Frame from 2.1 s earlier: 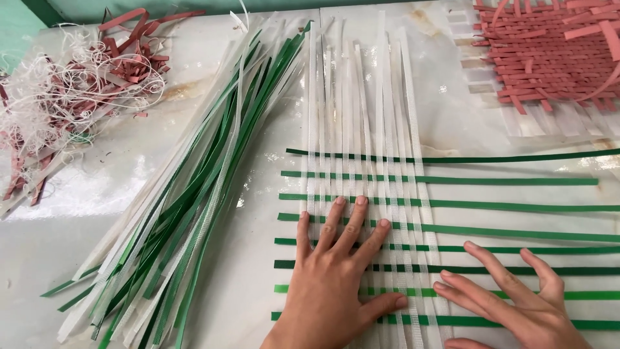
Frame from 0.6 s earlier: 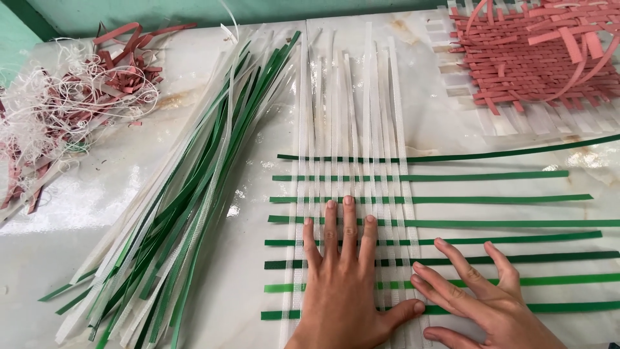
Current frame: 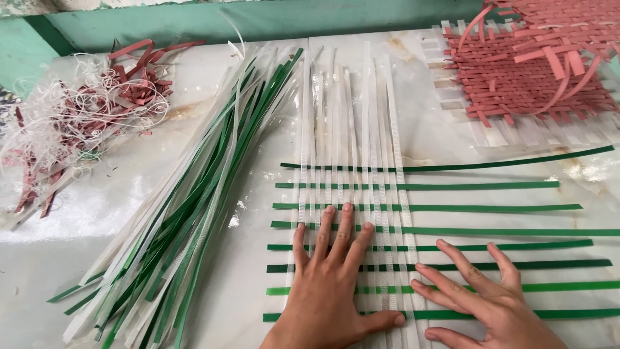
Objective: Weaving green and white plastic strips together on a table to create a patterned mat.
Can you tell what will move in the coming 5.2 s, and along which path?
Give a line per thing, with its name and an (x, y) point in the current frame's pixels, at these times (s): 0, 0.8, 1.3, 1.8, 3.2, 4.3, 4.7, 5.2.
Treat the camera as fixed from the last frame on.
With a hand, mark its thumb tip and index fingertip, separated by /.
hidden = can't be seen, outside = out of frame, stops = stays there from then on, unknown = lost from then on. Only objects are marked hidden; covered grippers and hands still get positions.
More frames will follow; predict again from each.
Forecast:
left hand: (408, 320)/(371, 224) (402, 297)/(370, 222) (405, 299)/(371, 225) (403, 299)/(371, 222) (400, 292)/(373, 226) (344, 273)/(346, 259) (305, 262)/(321, 240) (278, 335)/(290, 291)
right hand: (428, 332)/(418, 267) (411, 328)/(415, 255) (413, 329)/(410, 256) (430, 321)/(436, 242) (430, 247)/(408, 238) (392, 250)/(386, 219) (429, 254)/(417, 224) (448, 327)/(428, 272)

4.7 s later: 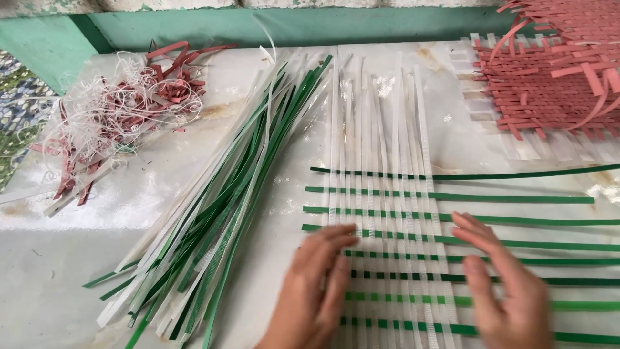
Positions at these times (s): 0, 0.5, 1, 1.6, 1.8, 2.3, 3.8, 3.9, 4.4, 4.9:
left hand: (345, 260)/(359, 241) (309, 333)/(322, 290) (314, 322)/(328, 290) (322, 326)/(333, 291) (322, 326)/(332, 295) (322, 319)/(334, 295) (316, 298)/(326, 240) (316, 297)/(324, 236) (314, 286)/(325, 238) (314, 270)/(328, 223)
right hand: (466, 261)/(452, 231) (475, 338)/(455, 281) (484, 334)/(454, 275) (473, 332)/(455, 267) (475, 333)/(457, 267) (474, 327)/(457, 266) (468, 304)/(456, 242) (468, 302)/(453, 240) (466, 297)/(453, 237) (459, 276)/(451, 220)

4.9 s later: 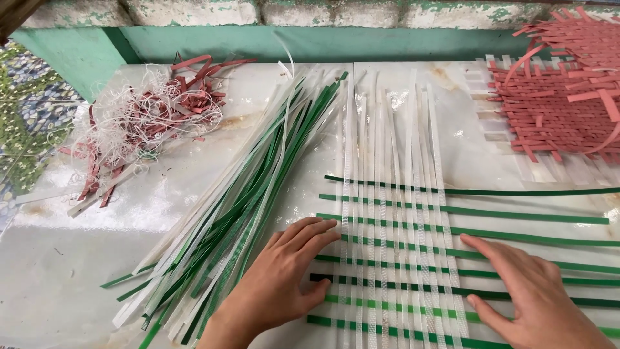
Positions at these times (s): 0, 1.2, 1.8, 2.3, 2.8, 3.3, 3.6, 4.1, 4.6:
left hand: (326, 282)/(341, 237) (320, 275)/(340, 252) (315, 254)/(333, 224) (322, 251)/(341, 215) (323, 250)/(339, 213) (324, 206)/(318, 174) (360, 212)/(305, 159) (363, 215)/(331, 165) (363, 215)/(335, 170)
right hand: (470, 297)/(463, 240) (475, 286)/(463, 238) (489, 266)/(479, 220) (470, 265)/(461, 216) (462, 262)/(453, 212) (492, 206)/(488, 185) (452, 213)/(459, 189) (443, 217)/(457, 188) (442, 217)/(456, 186)

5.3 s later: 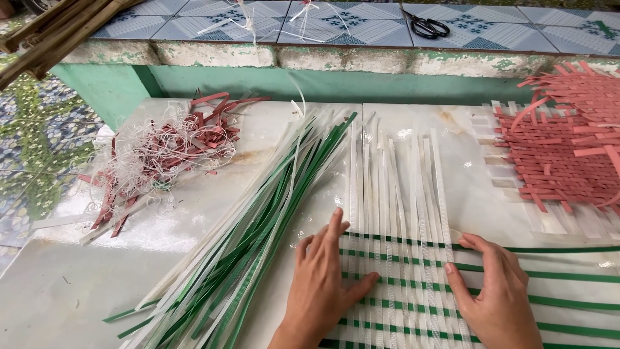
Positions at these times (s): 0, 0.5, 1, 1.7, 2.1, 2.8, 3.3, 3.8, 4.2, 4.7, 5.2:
left hand: (377, 275)/(332, 209) (374, 270)/(342, 214) (372, 266)/(345, 216) (381, 286)/(382, 247) (382, 286)/(384, 246) (322, 265)/(321, 238) (331, 259)/(327, 240) (335, 256)/(325, 234) (338, 255)/(327, 237) (334, 256)/(341, 249) (341, 258)/(341, 249)
right hand: (450, 269)/(464, 237) (450, 268)/(466, 238) (450, 269)/(466, 238) (468, 267)/(467, 243) (469, 263)/(468, 247) (499, 275)/(487, 272) (495, 262)/(478, 267) (488, 268)/(479, 263) (474, 269)/(475, 254) (477, 253)/(475, 252) (482, 247)/(474, 249)

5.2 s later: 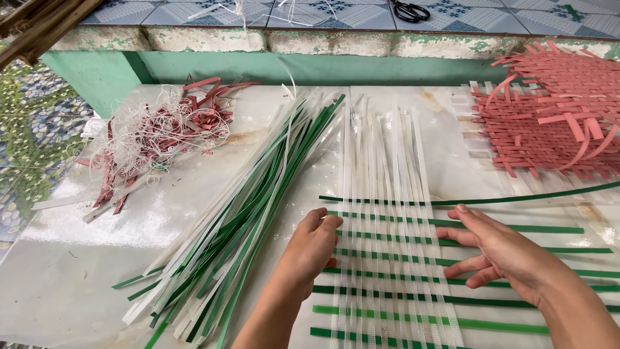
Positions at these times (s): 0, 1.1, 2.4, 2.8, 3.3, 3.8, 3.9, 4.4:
left hand: (334, 219)/(334, 215) (321, 245)/(326, 233) (330, 249)/(331, 240) (326, 264)/(328, 253) (325, 264)/(330, 258) (326, 264)/(331, 259) (326, 262)/(331, 259) (331, 263)/(327, 256)
right hand: (457, 204)/(452, 211) (470, 224)/(469, 222) (475, 242)/(468, 242) (472, 236)/(464, 239) (474, 239)/(464, 243) (468, 243)/(458, 247) stops

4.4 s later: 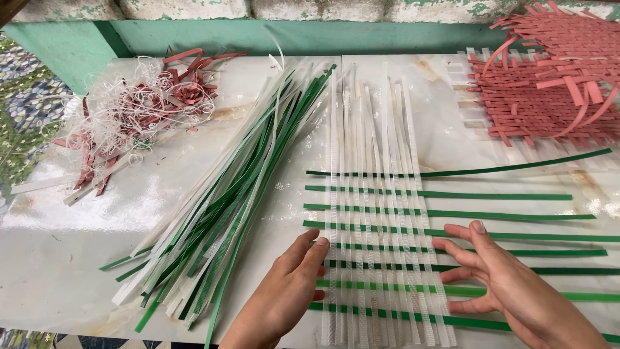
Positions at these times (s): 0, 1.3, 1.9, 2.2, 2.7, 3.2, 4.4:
left hand: (320, 237)/(318, 231) (330, 296)/(354, 259) (342, 308)/(369, 276) stops
right hand: (467, 212)/(452, 218) (471, 303)/(470, 251) (466, 314)/(467, 282) (470, 311)/(469, 274) (463, 313)/(445, 278) (463, 306)/(446, 277) (464, 311)/(459, 287)

